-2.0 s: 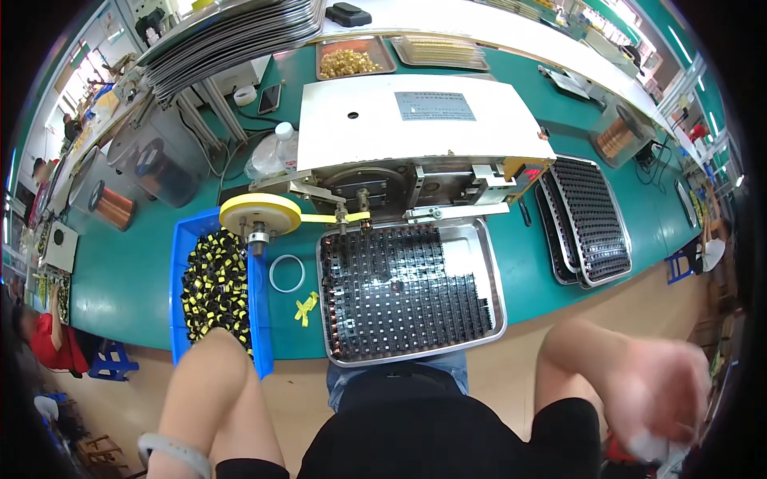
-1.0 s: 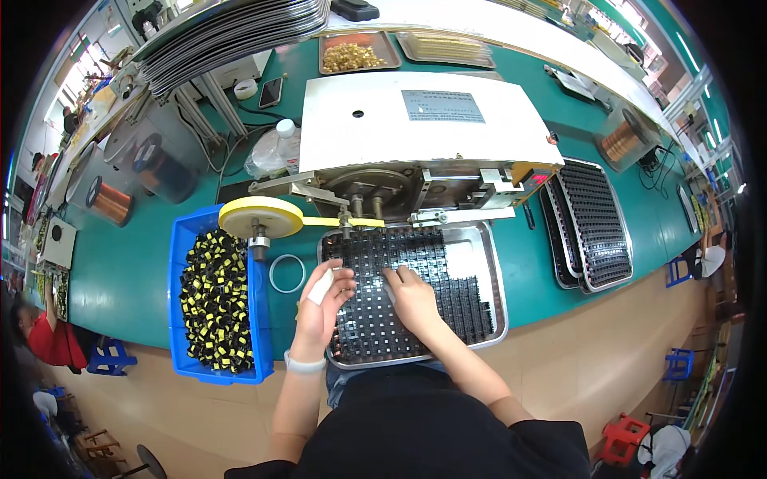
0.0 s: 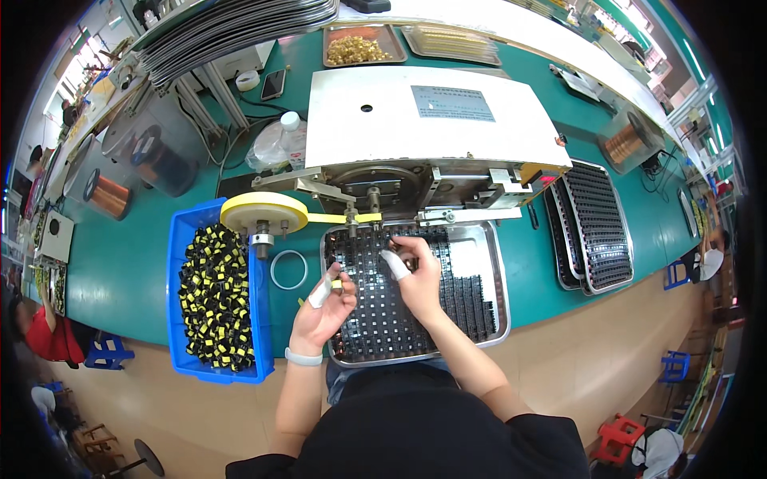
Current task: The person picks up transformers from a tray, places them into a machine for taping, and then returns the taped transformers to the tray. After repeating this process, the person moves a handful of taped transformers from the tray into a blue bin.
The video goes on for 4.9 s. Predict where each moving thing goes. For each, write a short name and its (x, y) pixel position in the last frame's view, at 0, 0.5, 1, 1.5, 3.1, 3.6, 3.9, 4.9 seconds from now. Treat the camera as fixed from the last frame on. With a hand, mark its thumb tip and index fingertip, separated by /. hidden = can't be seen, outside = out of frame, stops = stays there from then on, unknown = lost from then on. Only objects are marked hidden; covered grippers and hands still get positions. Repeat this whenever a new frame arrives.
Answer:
handful of yellow-taped transformers: (337, 285) (339, 296) (356, 268) (379, 249) (362, 245) (384, 264) (316, 300) hidden
small black transformer: (393, 245) (378, 223) (381, 219) (375, 227) hidden hidden hidden hidden
left hand: (326, 277)/(338, 266) (326, 291)/(337, 278) (342, 250)/(360, 244) (367, 231)/(385, 227) (346, 226)/(366, 225) (373, 248)/(391, 246) (304, 284)/(322, 277) (318, 296)/(318, 281)
right hand: (388, 256)/(395, 241) (383, 248)/(378, 226) (401, 275)/(397, 261) (422, 263)/(419, 256) (453, 239)/(453, 228) (446, 244)/(452, 228) (451, 245)/(459, 232) (379, 248)/(379, 227)

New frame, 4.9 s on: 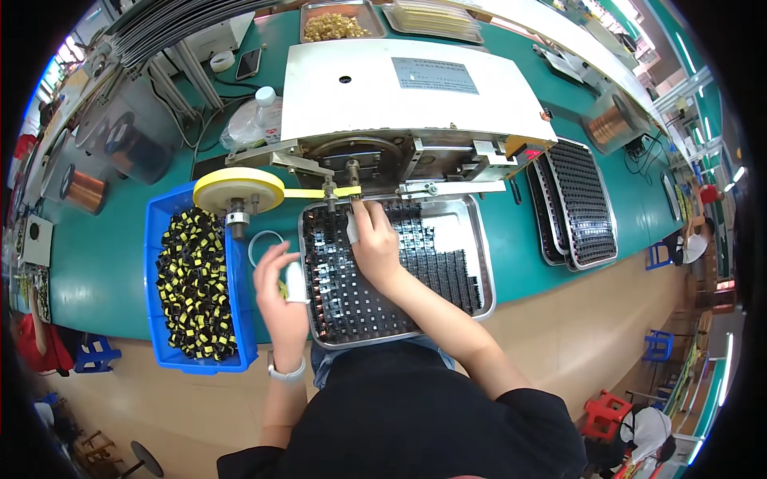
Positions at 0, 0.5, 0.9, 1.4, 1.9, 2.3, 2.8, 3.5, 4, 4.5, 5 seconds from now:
handful of yellow-taped transformers: hidden hidden (353, 200) (319, 263) (310, 265) (345, 234) (355, 248) (332, 269) (339, 240) (351, 223) (350, 245)
small black transformer: hidden (387, 237) (403, 224) (356, 207) (355, 198) (355, 198) hidden hidden hidden hidden hidden
small black transformer: hidden hidden hidden hidden hidden (389, 224) (379, 215) (354, 193) (354, 193) (354, 196) hidden
left hand: (297, 275)/(295, 259) (329, 214)/(342, 208) (338, 200)/(350, 192) (303, 261)/(313, 250) (296, 258)/(308, 246) (328, 218)/(350, 212) (342, 234)/(359, 234) (317, 258)/(335, 249) (323, 228)/(341, 217) (333, 208)/(351, 205) (334, 230)/(354, 230)
right hand: (358, 222)/(358, 200) (381, 248)/(386, 233) (394, 237)/(405, 223) (356, 227)/(364, 209) (354, 225)/(368, 202) (386, 239)/(389, 224) (384, 225)/(385, 214) (378, 219)/(381, 205) (435, 246)/(432, 228) (441, 240)/(435, 218) (396, 242)/(391, 215)

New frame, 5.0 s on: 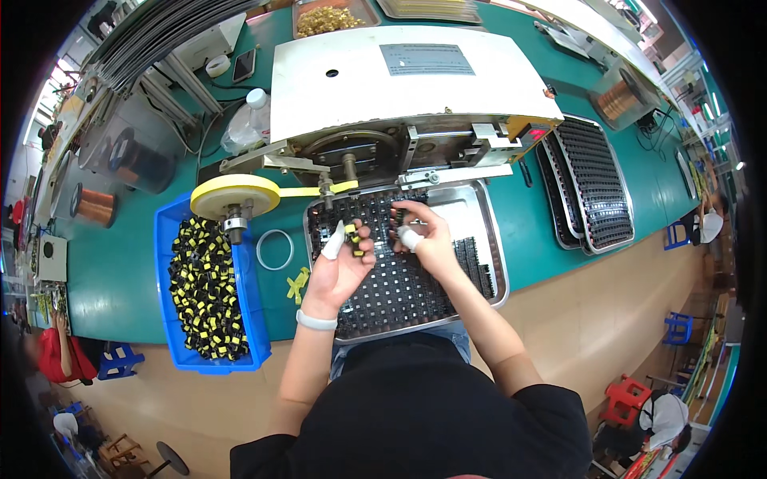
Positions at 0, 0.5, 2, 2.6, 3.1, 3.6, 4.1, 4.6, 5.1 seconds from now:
handful of yellow-taped transformers: (355, 239) (331, 267) (360, 208) (325, 289) (314, 292) (351, 222) (334, 260) (310, 284) (316, 272)
small black transformer: hidden hidden hidden hidden (376, 225) (402, 220) (375, 203) (360, 200) (368, 188)
left hand: (338, 225)/(358, 224) (315, 255)/(333, 251) (346, 197)/(364, 189) (307, 273)/(316, 279) (299, 265)/(308, 272) (332, 203)/(353, 199) (322, 240)/(341, 232) (294, 261)/(309, 263) (301, 247)/(316, 244)
right hand: (402, 233)/(396, 206) (366, 216)/(361, 197) (405, 226)/(400, 214) (362, 204)/(363, 195) (377, 232)/(366, 211) (394, 230)/(402, 220) (363, 215)/(379, 208) (348, 210)/(366, 207) (404, 209)/(411, 194)

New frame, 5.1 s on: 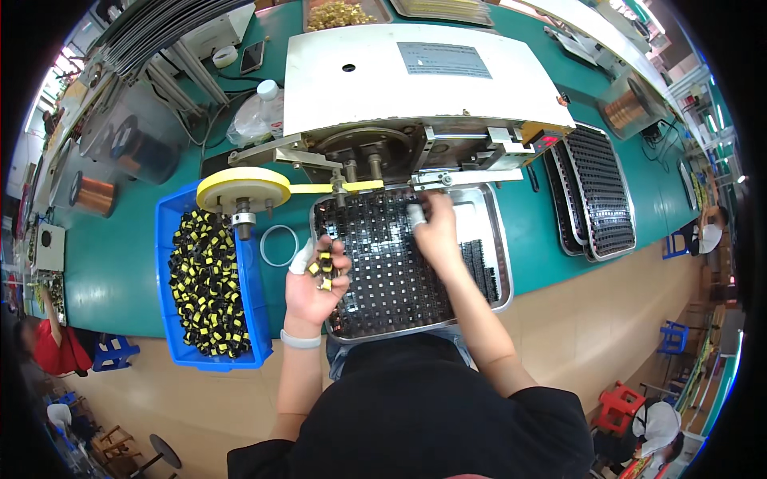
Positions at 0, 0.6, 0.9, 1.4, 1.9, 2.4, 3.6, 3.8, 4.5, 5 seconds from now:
handful of yellow-taped transformers: (322, 269) (351, 216) (360, 222) (189, 271) hidden hidden hidden hidden hidden hidden
left hand: (307, 244)/(324, 241) (341, 193)/(364, 184) (354, 204)/(370, 197) (185, 274)/(184, 258) (222, 274)/(201, 243) (197, 247)/(180, 227) (202, 244)/(188, 220) (193, 217)/(178, 199) (287, 290)/(282, 272) (335, 217)/(349, 207)
right hand: (412, 208)/(420, 194) (447, 215)/(445, 196) (439, 214)/(444, 194) (395, 233)/(395, 210) (372, 213)/(370, 192) (374, 211)/(373, 189) (376, 213)/(371, 190) (372, 215)/(370, 191) (371, 226)/(380, 188) (403, 231)/(392, 224)

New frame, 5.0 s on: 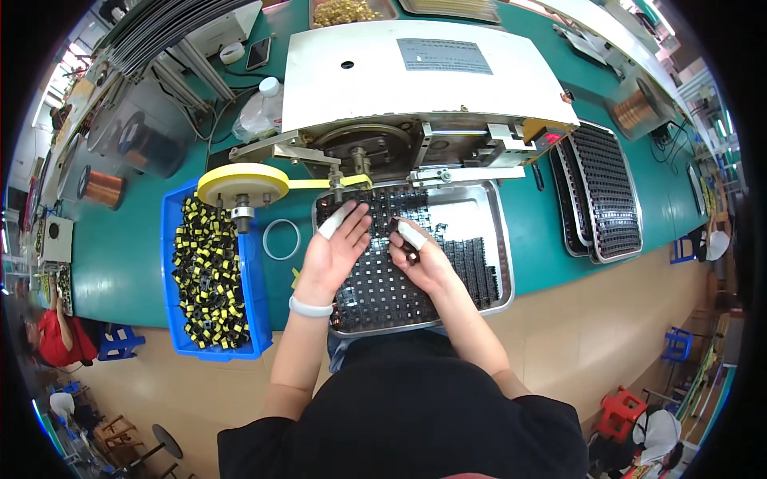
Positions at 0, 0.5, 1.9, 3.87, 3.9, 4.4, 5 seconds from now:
handful of yellow-taped transformers: hidden (369, 208) (354, 230) (374, 204) (373, 207) (332, 250) (323, 252)
small black transformer: hidden hidden hidden (401, 228) (403, 228) (375, 197) (373, 189)
left hand: (336, 213)/(351, 204) (352, 207)/(370, 195) (337, 207)/(359, 198) (353, 188)/(375, 183) (354, 190)/(375, 186) (315, 238)/(332, 232) (307, 239)/(323, 236)
right hand: (403, 228)/(393, 221) (405, 219)/(404, 204) (398, 230)/(390, 218) (407, 235)/(400, 219) (409, 233)/(402, 217) (382, 209)/(379, 195) (375, 199)/(376, 192)

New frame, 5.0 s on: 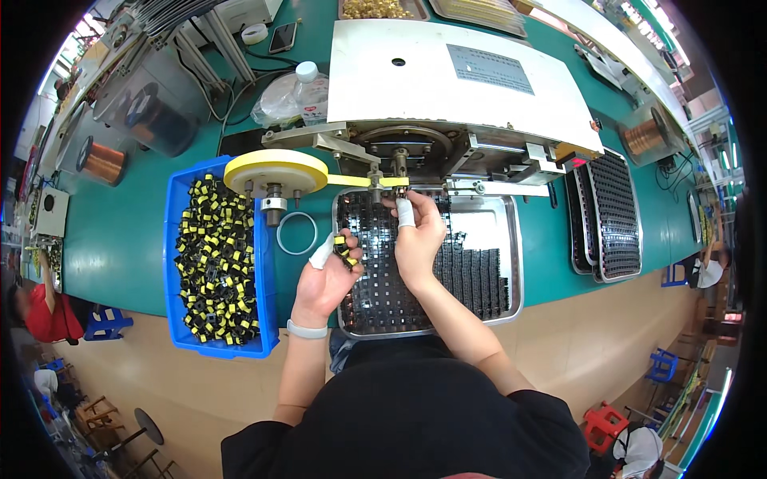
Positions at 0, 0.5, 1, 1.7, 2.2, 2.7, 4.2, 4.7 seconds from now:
handful of yellow-taped transformers: (344, 251) (361, 232) (391, 216) (356, 269) (354, 272) (371, 240) (352, 265) (392, 214)
small black transformer: hidden hidden hidden hidden hidden hidden (407, 216) (447, 219)
left hand: (328, 236)/(345, 234) (348, 211)/(369, 208) (380, 187)/(402, 186) (346, 252)/(365, 245) (341, 255)/(363, 247) (353, 214)/(377, 208) (337, 241)/(359, 235) (378, 192)/(399, 186)
right hand: (403, 202)/(403, 194) (455, 216)/(455, 195) (456, 219)/(458, 196) (409, 227)/(412, 202) (395, 209)/(399, 185) (413, 237)/(423, 221) (414, 220)/(411, 208) (453, 227)/(454, 213)

